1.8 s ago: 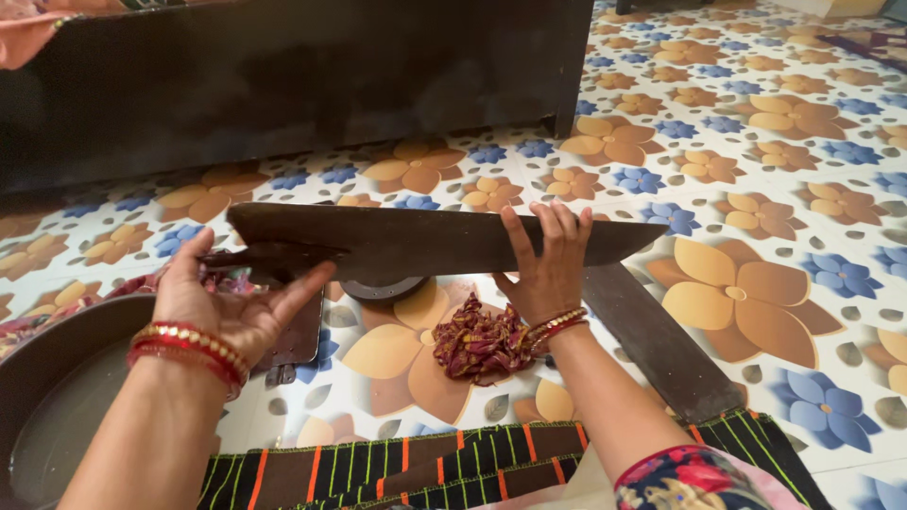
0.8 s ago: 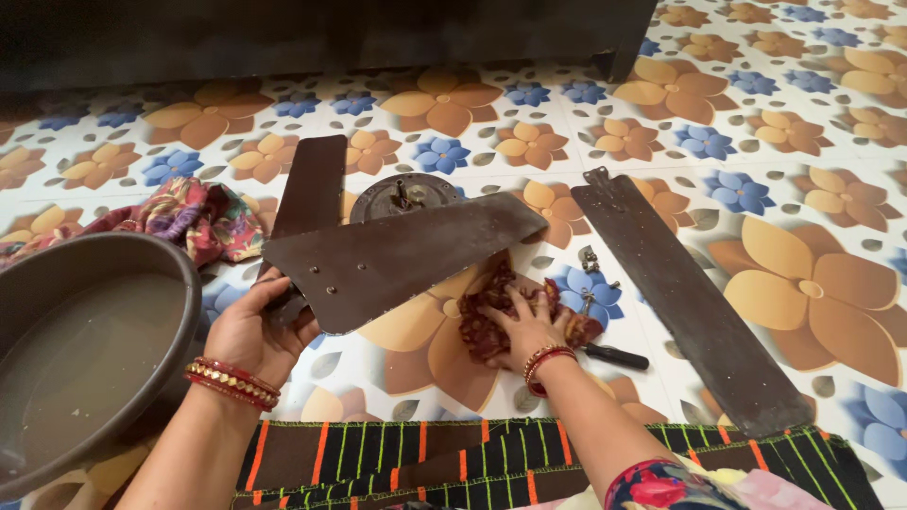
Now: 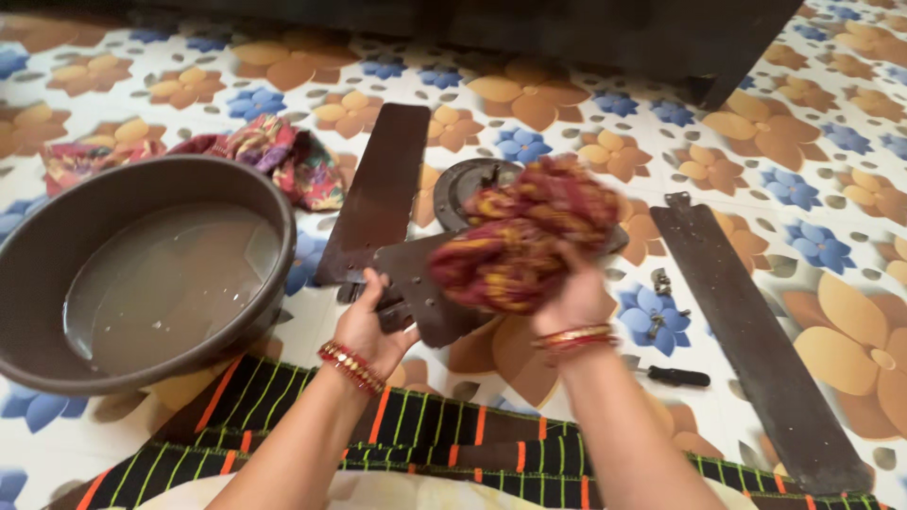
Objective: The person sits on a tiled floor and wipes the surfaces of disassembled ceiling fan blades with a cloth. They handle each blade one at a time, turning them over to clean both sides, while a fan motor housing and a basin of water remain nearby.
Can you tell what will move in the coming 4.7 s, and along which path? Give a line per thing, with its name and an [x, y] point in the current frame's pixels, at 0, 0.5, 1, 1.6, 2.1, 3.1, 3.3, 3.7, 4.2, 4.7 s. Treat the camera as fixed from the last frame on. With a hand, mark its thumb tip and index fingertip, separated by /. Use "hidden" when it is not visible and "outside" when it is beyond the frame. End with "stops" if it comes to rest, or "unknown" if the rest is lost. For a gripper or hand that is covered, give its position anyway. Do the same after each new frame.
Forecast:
dark brown ceiling fan blade: [489, 269] [486, 261] [491, 274] [507, 269] [491, 291] [501, 272] [509, 269] [504, 265] [493, 272] [510, 288]
maroon and yellow cloth: [522, 238] [383, 267] [383, 263] [390, 258] [432, 263] [417, 257] [415, 281] [434, 281] [469, 277] [433, 278]
right hand: [556, 242]/[556, 213] [385, 318]/[393, 272] [389, 303]/[401, 284] [411, 279]/[413, 263] [474, 269]/[467, 255] [427, 249]/[432, 241] [420, 299]/[425, 285] [443, 283]/[443, 273] [478, 255]/[483, 249] [426, 314]/[438, 279]

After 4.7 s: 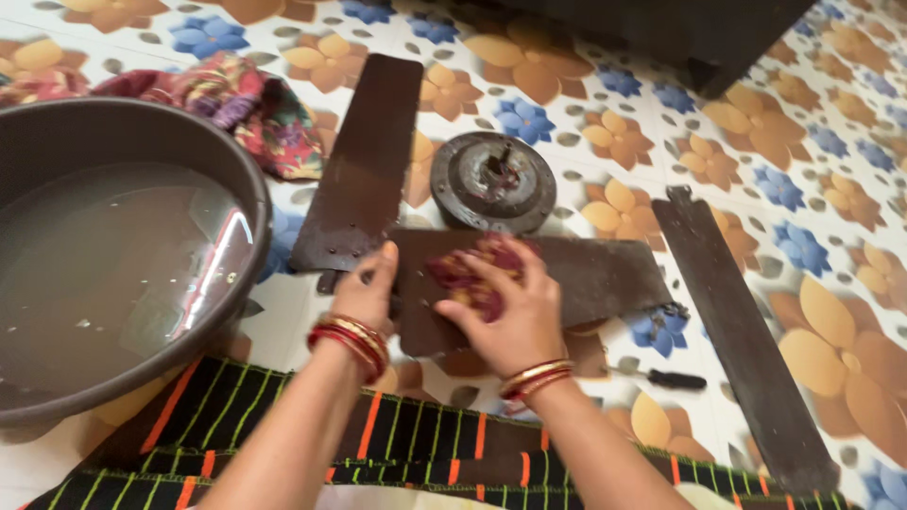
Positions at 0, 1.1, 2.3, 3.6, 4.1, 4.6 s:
dark brown ceiling fan blade: [539, 283] [525, 268] [488, 299] [493, 304] stops
maroon and yellow cloth: [479, 276] [449, 268] [450, 309] [528, 266] [537, 272] [527, 303]
left hand: [380, 240]/[396, 250] [374, 246]/[409, 254] [420, 392]/[406, 295] [426, 388]/[397, 275] [427, 392]/[393, 279] [404, 390]/[396, 296]
right hand: [450, 309]/[467, 271] [433, 292]/[436, 266] [447, 348]/[442, 324] [511, 285]/[508, 268] [531, 296]/[529, 272] [496, 335]/[508, 304]

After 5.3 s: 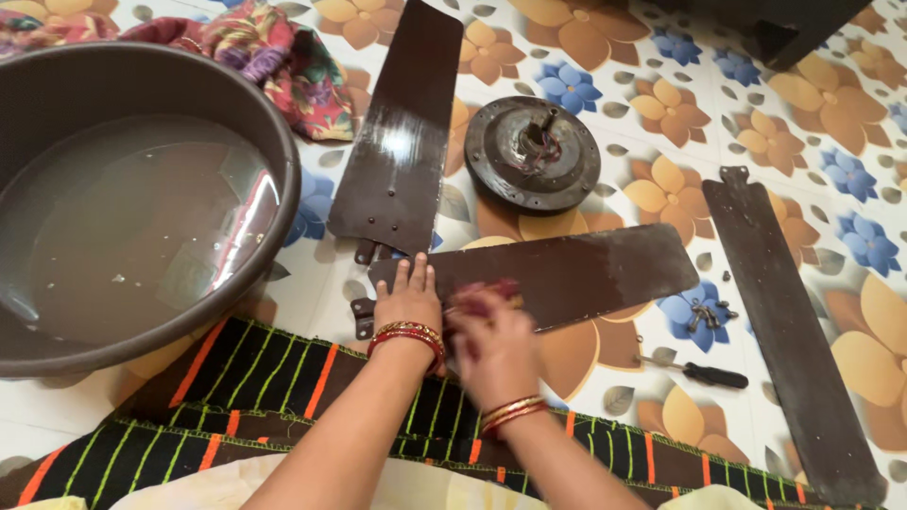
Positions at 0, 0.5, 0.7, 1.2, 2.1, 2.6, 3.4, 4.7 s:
dark brown ceiling fan blade: [531, 280] [531, 285] [536, 276] [532, 285] [468, 308] [470, 304] stops
maroon and yellow cloth: [482, 305] [485, 305] [519, 287] [550, 265] [524, 288] [519, 295] [556, 264] [482, 281]
left hand: [433, 370]/[430, 262] [439, 354]/[433, 259] [437, 358]/[431, 262] [434, 339]/[428, 268] [446, 307]/[453, 267] [448, 308]/[452, 270] [447, 304]/[454, 253] [452, 316]/[450, 250]
right hand: [473, 343]/[464, 324] [473, 341]/[467, 324] [508, 301]/[502, 289] [539, 276]/[535, 258] [507, 316]/[503, 294] [502, 326]/[498, 307] [541, 264]/[553, 236] [479, 315]/[471, 281]

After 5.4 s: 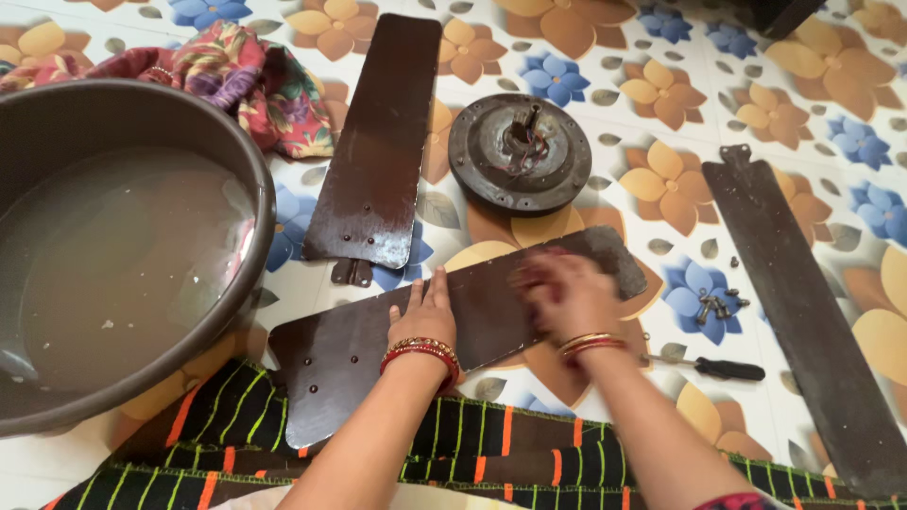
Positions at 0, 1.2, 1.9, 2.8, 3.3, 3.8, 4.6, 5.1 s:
dark brown ceiling fan blade: [465, 317] [423, 320] [435, 322] [431, 325] [431, 326] [432, 324] [439, 323] [440, 324]
maroon and yellow cloth: [546, 279] [526, 296] [597, 236] [507, 275] [512, 276] [531, 289] [617, 256] [596, 239]
left hand: [452, 374]/[436, 272] [465, 340]/[468, 279] [484, 386]/[478, 280] [480, 382]/[471, 277] [483, 385]/[475, 280] [484, 383]/[476, 277] [488, 384]/[481, 281] [492, 383]/[483, 280]
right hand: [544, 285]/[536, 254] [531, 324]/[521, 298] [590, 243]/[590, 220] [508, 296]/[500, 270] [512, 303]/[508, 272] [532, 311]/[527, 286] [604, 265]/[602, 242] [584, 245]/[583, 222]

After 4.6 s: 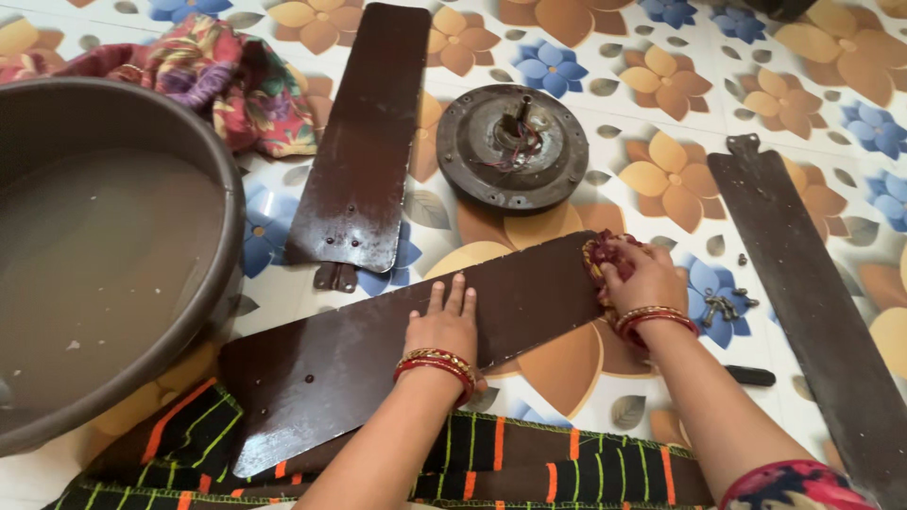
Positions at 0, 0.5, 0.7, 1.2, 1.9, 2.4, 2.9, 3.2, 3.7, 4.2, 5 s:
dark brown ceiling fan blade: [422, 333] [424, 334] [421, 336] [417, 329] [448, 329] [465, 322] [508, 297] [563, 299] [739, 401] [808, 467] [727, 457]
maroon and yellow cloth: [609, 259] [587, 241] [492, 274] [590, 279] [600, 351] [585, 368] [581, 365] [627, 370] [894, 381] outside outside
left hand: [474, 396]/[466, 287] [478, 396]/[468, 286] [477, 394]/[468, 285] [471, 389]/[465, 283] [383, 332]/[319, 292] [333, 325]/[257, 315] [320, 308]/[300, 292] [311, 259]/[303, 242] [420, 230]/[387, 113] unknown
right hand: [595, 268]/[594, 245] [575, 248]/[573, 223] [495, 300]/[486, 274] [577, 295]/[588, 268] [649, 322]/[601, 315] [606, 323]/[574, 330] [593, 325]/[565, 334] [665, 330]/[615, 319] outside outside/[672, 353] unknown

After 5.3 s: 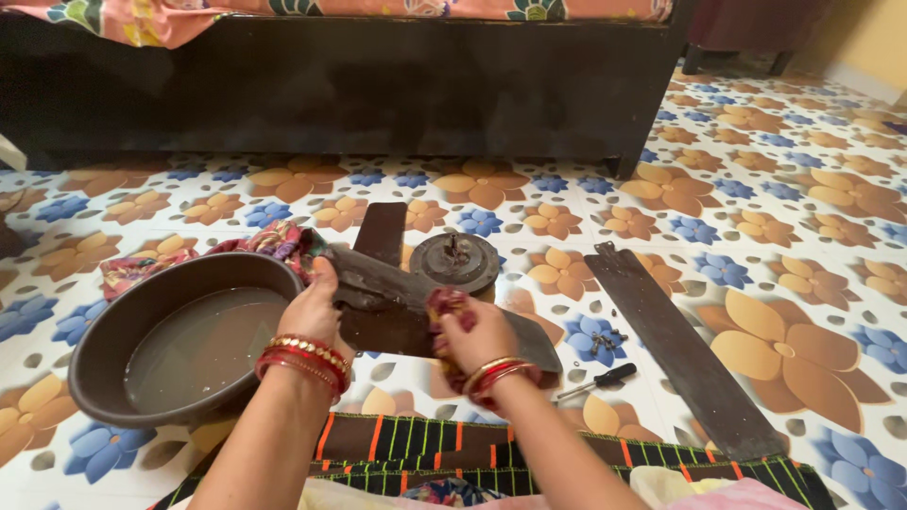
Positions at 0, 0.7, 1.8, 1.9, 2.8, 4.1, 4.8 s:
dark brown ceiling fan blade: [425, 315] [433, 326] [390, 319] [404, 323] [392, 311] [420, 308] [420, 328]
maroon and yellow cloth: [451, 323] [349, 331] [306, 355] [328, 350] [329, 335] [374, 317] [415, 312]
left hand: [320, 256]/[343, 266] [303, 285]/[343, 290] [281, 326]/[320, 303] [282, 330]/[330, 306] [275, 313]/[331, 300] [296, 313]/[351, 319] [341, 334]/[358, 337]
right hand: [442, 313]/[445, 304] [350, 347]/[353, 310] [306, 367]/[314, 345] [320, 346]/[331, 329] [327, 332]/[332, 320] [381, 324]/[373, 308] [402, 302]/[411, 283]

